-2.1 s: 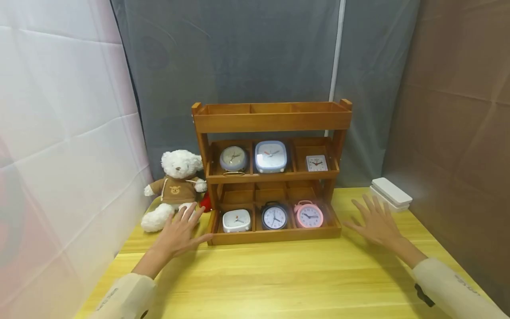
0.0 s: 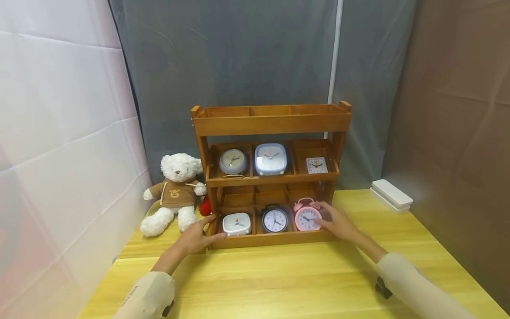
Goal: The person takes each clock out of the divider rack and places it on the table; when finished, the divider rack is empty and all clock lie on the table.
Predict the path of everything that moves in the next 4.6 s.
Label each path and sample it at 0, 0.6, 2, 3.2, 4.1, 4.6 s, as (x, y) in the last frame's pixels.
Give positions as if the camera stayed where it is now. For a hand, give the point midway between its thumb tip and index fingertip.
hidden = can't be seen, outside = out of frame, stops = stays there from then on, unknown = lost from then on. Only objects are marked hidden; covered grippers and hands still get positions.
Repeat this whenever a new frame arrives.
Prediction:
pink twin-bell alarm clock: (308, 217) (319, 209) (349, 208) (345, 201) stops
right hand: (301, 213) (313, 204) (344, 204) (345, 197) (298, 211) (278, 213)

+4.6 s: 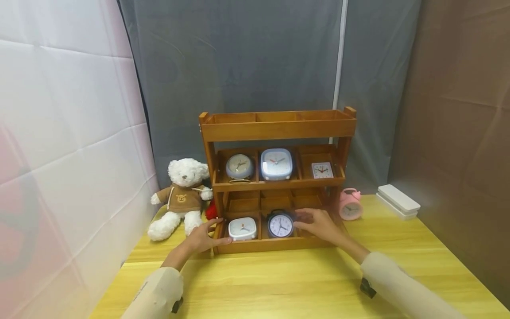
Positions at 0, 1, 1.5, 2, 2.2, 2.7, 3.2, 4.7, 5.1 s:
black twin-bell alarm clock: (280, 224) (277, 225) (275, 227) (284, 218) (292, 218) (315, 216) (336, 211) (379, 221) (380, 214)
right hand: (283, 218) (272, 221) (269, 222) (279, 210) (287, 210) (309, 209) (331, 205) (375, 214) (377, 208)

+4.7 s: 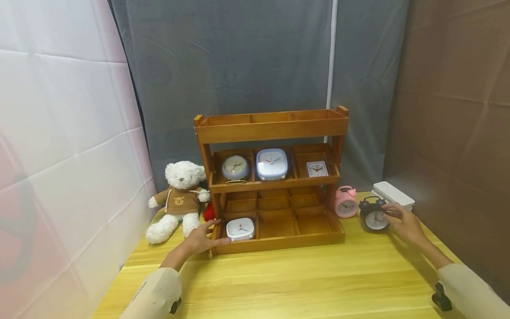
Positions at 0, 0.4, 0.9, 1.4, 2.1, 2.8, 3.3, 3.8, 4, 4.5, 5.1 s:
black twin-bell alarm clock: (375, 217) (374, 210) (372, 203) stops
right hand: (370, 211) (373, 205) (371, 200) (370, 200) (351, 203) (310, 210) (285, 213) (263, 215) (252, 216) (232, 220) (231, 225)

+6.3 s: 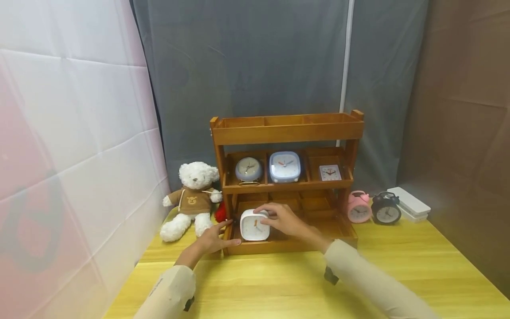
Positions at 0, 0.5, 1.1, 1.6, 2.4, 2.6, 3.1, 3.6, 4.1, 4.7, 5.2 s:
white rounded-square clock: (255, 226) (285, 223) (330, 221) (356, 213) (366, 222) stops
right hand: (247, 217) (276, 213) (321, 212) (346, 204) (356, 213) (355, 213) (357, 211) (354, 198) (339, 172) (317, 168) (316, 169)

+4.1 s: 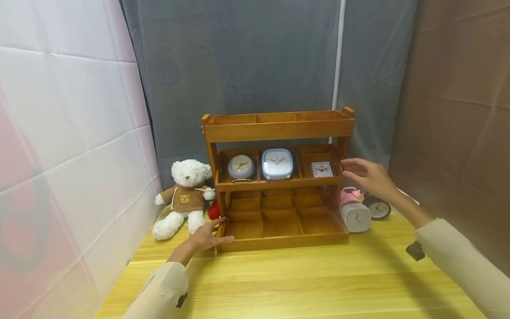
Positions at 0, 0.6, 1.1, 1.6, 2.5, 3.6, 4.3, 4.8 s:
small lavender square clock: (322, 169) (322, 169) (323, 169) (322, 170) (355, 170) (391, 211) (382, 222) (383, 222)
right hand: (330, 169) (309, 165) (308, 166) (309, 168) (341, 163) (376, 207) (367, 218) (369, 217)

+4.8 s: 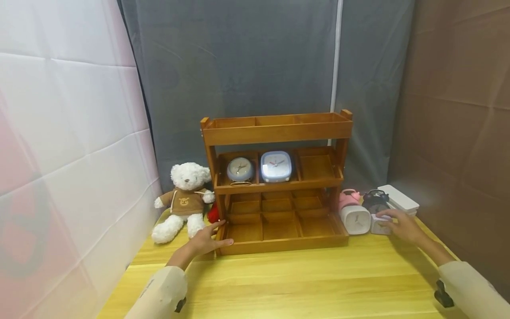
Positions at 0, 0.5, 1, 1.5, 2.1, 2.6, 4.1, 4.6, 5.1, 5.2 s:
light blue rounded-square clock: (276, 167) (276, 167) (276, 167) (276, 167) (276, 167) (276, 167) (276, 168) (282, 169) (297, 169) (302, 169)
right hand: (368, 219) (369, 213) (360, 197) (346, 188) (327, 173) (300, 161) (270, 161) (274, 162) (292, 164) (297, 165)

